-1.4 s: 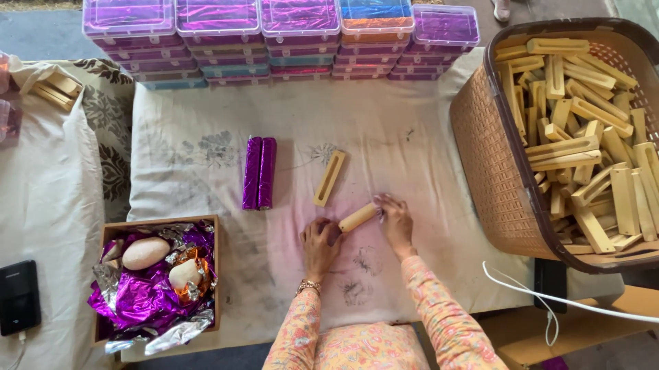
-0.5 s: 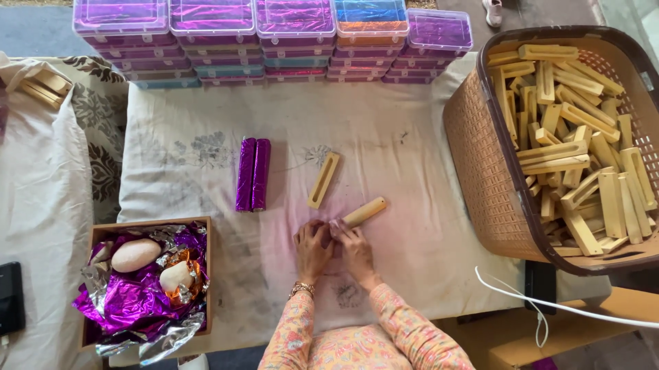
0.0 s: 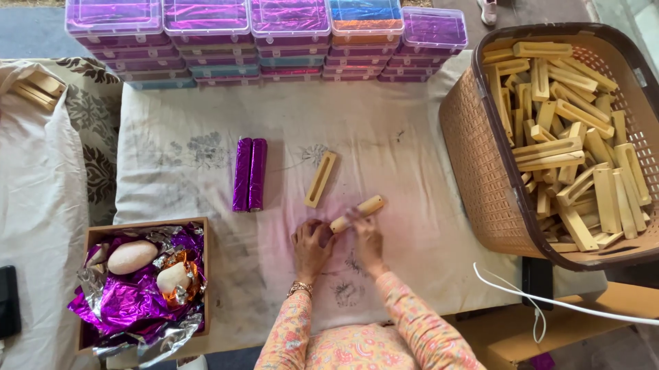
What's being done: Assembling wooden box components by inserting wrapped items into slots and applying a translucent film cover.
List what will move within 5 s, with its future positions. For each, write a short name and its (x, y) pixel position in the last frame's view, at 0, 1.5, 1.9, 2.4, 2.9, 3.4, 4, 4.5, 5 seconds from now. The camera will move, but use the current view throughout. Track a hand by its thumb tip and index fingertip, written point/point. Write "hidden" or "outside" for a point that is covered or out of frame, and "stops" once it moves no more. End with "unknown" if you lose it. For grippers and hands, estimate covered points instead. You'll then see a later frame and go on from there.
small pink cloth: (354, 215) (353, 222) (350, 226) (350, 226) (332, 228) (333, 225) (343, 230) (332, 227) (333, 226)
right hand: (359, 225)/(348, 211) (359, 233)/(351, 222) (353, 236)/(347, 225) (356, 234)/(349, 225) (346, 243)/(335, 225) (349, 241)/(337, 225) (352, 239)/(342, 228) (344, 245)/(331, 226) (347, 243)/(335, 225)

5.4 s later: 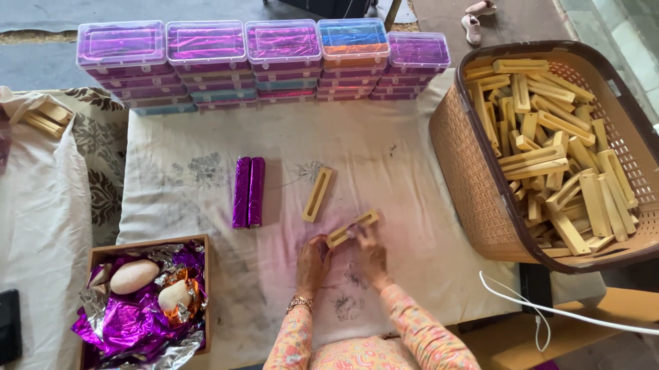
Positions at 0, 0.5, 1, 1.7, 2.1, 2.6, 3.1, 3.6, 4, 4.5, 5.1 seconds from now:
slotted wooden block: (352, 229) (352, 229) (351, 229) (350, 230) (353, 227) (349, 234) (391, 215) (396, 209) stops
slotted wooden block: (317, 194) (317, 194) (317, 194) (317, 194) (317, 194) (317, 194) (317, 194) (313, 190) (345, 221) stops
small pink cloth: (355, 230) (363, 222) (369, 210) (369, 209) (359, 222) (364, 225) (380, 216) (374, 227) (329, 240) (342, 224) (344, 225)
left hand: (333, 248)/(322, 238) (330, 250)/(325, 238) (332, 250)/(329, 240) (328, 241)/(332, 245) (328, 240)/(332, 245) (325, 235)/(332, 237) (330, 237)/(332, 237) (305, 219)/(304, 207) (325, 243)/(331, 241) stops
right hand: (358, 240)/(351, 229) (361, 232)/(356, 220) (376, 224)/(366, 206) (373, 224)/(362, 207) (366, 236)/(354, 220) (360, 236)/(357, 224) (380, 227)/(375, 212) (379, 239)/(371, 225) (346, 251)/(335, 237) (348, 235)/(337, 221) (348, 237)/(339, 223)

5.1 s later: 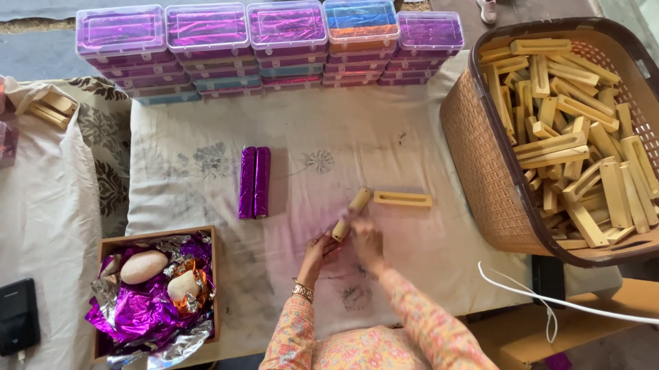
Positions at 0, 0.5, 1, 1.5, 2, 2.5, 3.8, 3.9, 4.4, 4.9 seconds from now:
small pink cloth: (350, 216) (362, 196) (363, 197) (349, 225) (336, 230) (343, 224) (340, 230) (341, 227) (337, 230) (354, 210)
right hand: (354, 228)/(345, 214) (363, 210)/(355, 198) (363, 207)/(357, 198) (351, 233)/(348, 222) (349, 243)/(336, 230) (353, 236)/(342, 221) (350, 241)/(341, 228) (350, 241)/(341, 226) (352, 240)/(337, 225) (359, 223)/(349, 209)

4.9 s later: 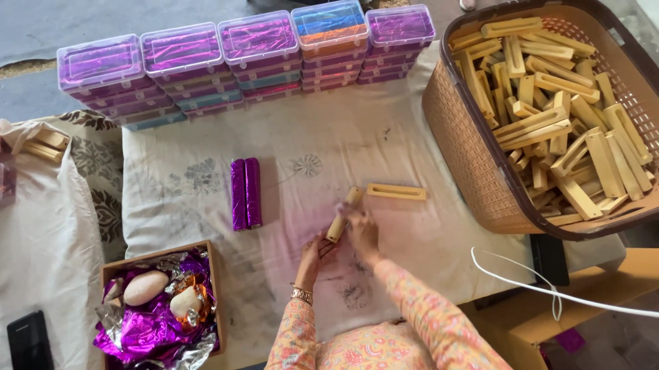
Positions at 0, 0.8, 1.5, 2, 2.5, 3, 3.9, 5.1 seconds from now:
small pink cloth: (345, 210) (372, 212) (336, 234) (333, 236) (326, 232) (348, 209) (340, 222) (336, 230)
left hand: (319, 232)/(330, 233) (330, 240)/(327, 228) (337, 245)/(326, 230) stops
right hand: (351, 222)/(339, 209) (375, 211)/(374, 199) (347, 238)/(342, 229) (341, 241)/(336, 233) (340, 238)/(331, 228) (353, 220)/(341, 210) (358, 231)/(346, 224) (355, 242)/(335, 228)

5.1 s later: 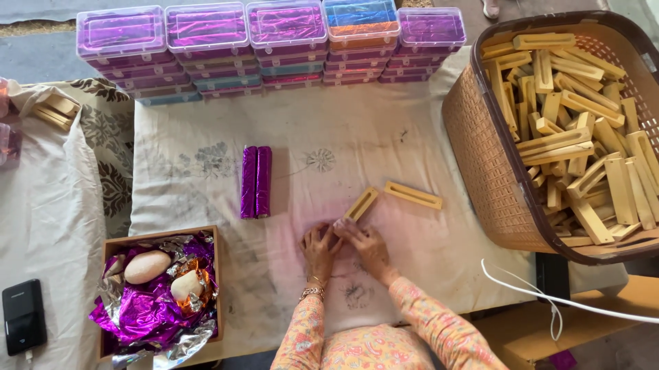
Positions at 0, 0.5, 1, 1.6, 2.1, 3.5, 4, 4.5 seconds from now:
small pink cloth: (343, 225) (342, 228) (366, 206) (369, 204) (370, 198) (375, 208) (358, 201) (353, 209)
left hand: (341, 241)/(333, 225) (341, 242)/(333, 225) (341, 240)/(333, 224) (342, 239)/(332, 223) (342, 240)/(332, 223) (340, 236)/(333, 224) (330, 227)/(341, 238) (331, 228)/(340, 236)
right hand: (360, 238)/(342, 223) (354, 243)/(341, 230) (369, 222)/(355, 205) (370, 221)/(357, 201) (375, 212)/(361, 195) (377, 212)/(374, 200) (365, 217)/(349, 201) (360, 223)/(346, 208)

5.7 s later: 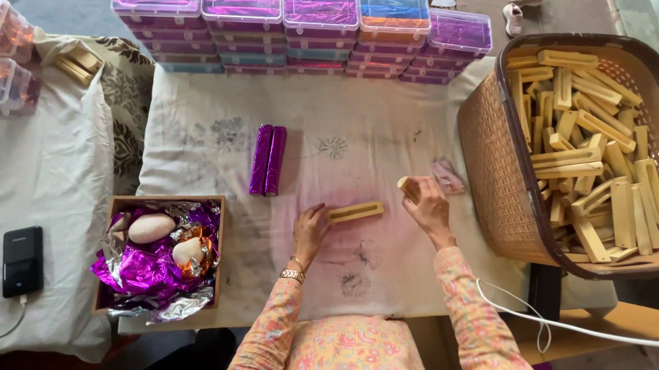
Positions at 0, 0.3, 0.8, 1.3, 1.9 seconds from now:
slotted wooden block: (410, 189) (370, 208) (362, 211) (354, 214) (354, 213)
left hand: (330, 224)/(327, 206) (349, 226)/(339, 200) (340, 226)/(341, 207) (337, 224)/(338, 210) (335, 223)/(338, 200)
right hand: (407, 197)/(410, 178) (384, 211)/(388, 192) (376, 217)/(376, 199) (375, 219)/(370, 201) (376, 219)/(370, 203)

